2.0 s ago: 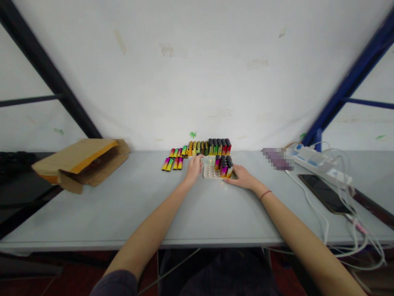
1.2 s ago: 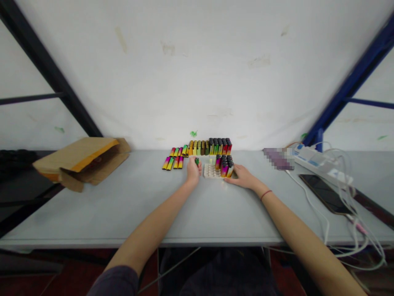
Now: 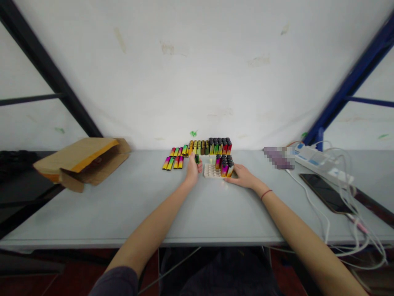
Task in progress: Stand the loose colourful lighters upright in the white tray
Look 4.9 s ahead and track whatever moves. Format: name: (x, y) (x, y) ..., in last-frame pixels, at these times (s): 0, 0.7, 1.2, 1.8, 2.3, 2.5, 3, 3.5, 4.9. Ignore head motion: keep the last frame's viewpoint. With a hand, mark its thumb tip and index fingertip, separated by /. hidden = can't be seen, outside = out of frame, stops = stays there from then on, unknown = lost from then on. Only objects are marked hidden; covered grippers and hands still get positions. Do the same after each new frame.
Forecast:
green-yellow lighter: (197, 160) (215, 163) (218, 163) (218, 163) (218, 163) (218, 163) (218, 163) (218, 163) hidden
purple-yellow lighter: (180, 163) (180, 163) (180, 163) (181, 162) (193, 160) (193, 161) (192, 160) (192, 161) (216, 164)
left hand: (194, 151)/(200, 160) (218, 164)/(218, 161) (216, 165)/(220, 159) (190, 162)/(187, 160) (193, 155)/(196, 157) (189, 152)/(195, 156) (188, 150)/(194, 160) (188, 154)/(192, 162) (218, 164)/(219, 161)

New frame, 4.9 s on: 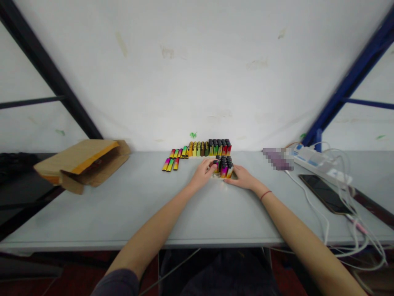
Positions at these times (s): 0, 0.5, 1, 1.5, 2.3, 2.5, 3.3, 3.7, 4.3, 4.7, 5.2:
red-yellow lighter: (176, 164) (176, 164) (178, 161) (192, 158) (196, 164) (195, 164) (193, 163) (193, 163) (192, 163) (192, 161) (216, 168)
left hand: (217, 166)/(218, 162) (218, 169)/(219, 165) (183, 158)/(182, 160) (193, 162)/(192, 159) (198, 153)/(200, 158) (193, 151)/(197, 158) (188, 156)/(193, 163) unknown

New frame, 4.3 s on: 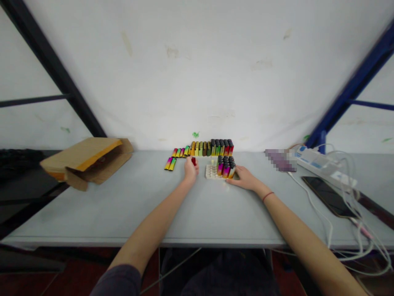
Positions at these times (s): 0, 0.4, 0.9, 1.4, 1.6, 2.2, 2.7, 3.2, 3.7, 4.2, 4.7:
red-yellow lighter: (195, 162) (194, 160) (218, 168) (219, 170) stops
green-yellow lighter: (172, 164) (172, 164) (172, 164) (172, 164) (172, 164) (180, 162) (196, 161) stops
left hand: (191, 154)/(194, 163) (190, 152)/(196, 160) (222, 168)/(222, 166) (221, 169)/(220, 167) (218, 165)/(220, 163) (183, 163)/(182, 163) (192, 154)/(197, 157) (192, 151)/(198, 163) (190, 156)/(194, 162) (189, 154)/(193, 162) (190, 150)/(197, 160)

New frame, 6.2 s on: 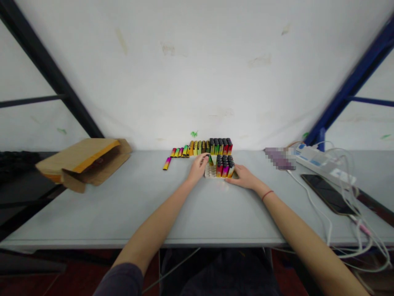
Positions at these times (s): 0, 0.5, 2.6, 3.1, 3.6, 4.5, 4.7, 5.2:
purple-yellow lighter: (167, 163) (167, 163) (193, 161) (192, 161) (195, 156) (214, 163) stops
left hand: (208, 157)/(210, 155) (212, 161)/(216, 156) (189, 152)/(193, 162) (189, 154)/(193, 162) (196, 153)/(198, 156) (212, 163)/(215, 158) (194, 154)/(197, 148) (181, 158)/(182, 151)

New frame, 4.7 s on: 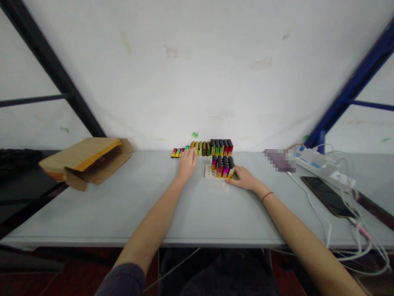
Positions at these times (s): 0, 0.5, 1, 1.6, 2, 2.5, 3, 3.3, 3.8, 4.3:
red-yellow lighter: (174, 153) (173, 152) (169, 158) (176, 160) (181, 161) (180, 156) (192, 159) (192, 160) (198, 161) (200, 163)
green-yellow lighter: (178, 153) (178, 152) (174, 158) (179, 163) (184, 168) stops
purple-yellow lighter: (182, 151) (182, 152) (179, 159) (192, 163) (190, 166) stops
left hand: (194, 155)/(198, 149) (182, 159)/(183, 152) (179, 161)/(178, 156) (192, 163)/(191, 157) (183, 162)/(181, 165) (182, 148)/(181, 149) (191, 150)/(193, 160) (190, 154)/(193, 160) (192, 149)/(199, 158) (201, 154)/(202, 163)

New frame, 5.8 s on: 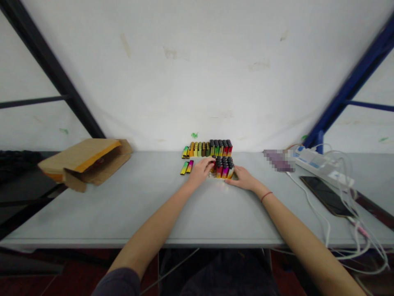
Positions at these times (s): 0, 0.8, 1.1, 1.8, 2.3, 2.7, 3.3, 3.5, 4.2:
purple-yellow lighter: (190, 167) (191, 164) (195, 165) (197, 161) (199, 161) (199, 161) (199, 159) (200, 159) (205, 161)
left hand: (214, 165)/(216, 162) (194, 161)/(190, 161) (195, 165)/(193, 166) (203, 157)/(199, 166) (204, 159)/(202, 166) (204, 159)/(202, 167) (204, 158)/(200, 155) (203, 157)/(203, 158) (210, 160)/(209, 159)

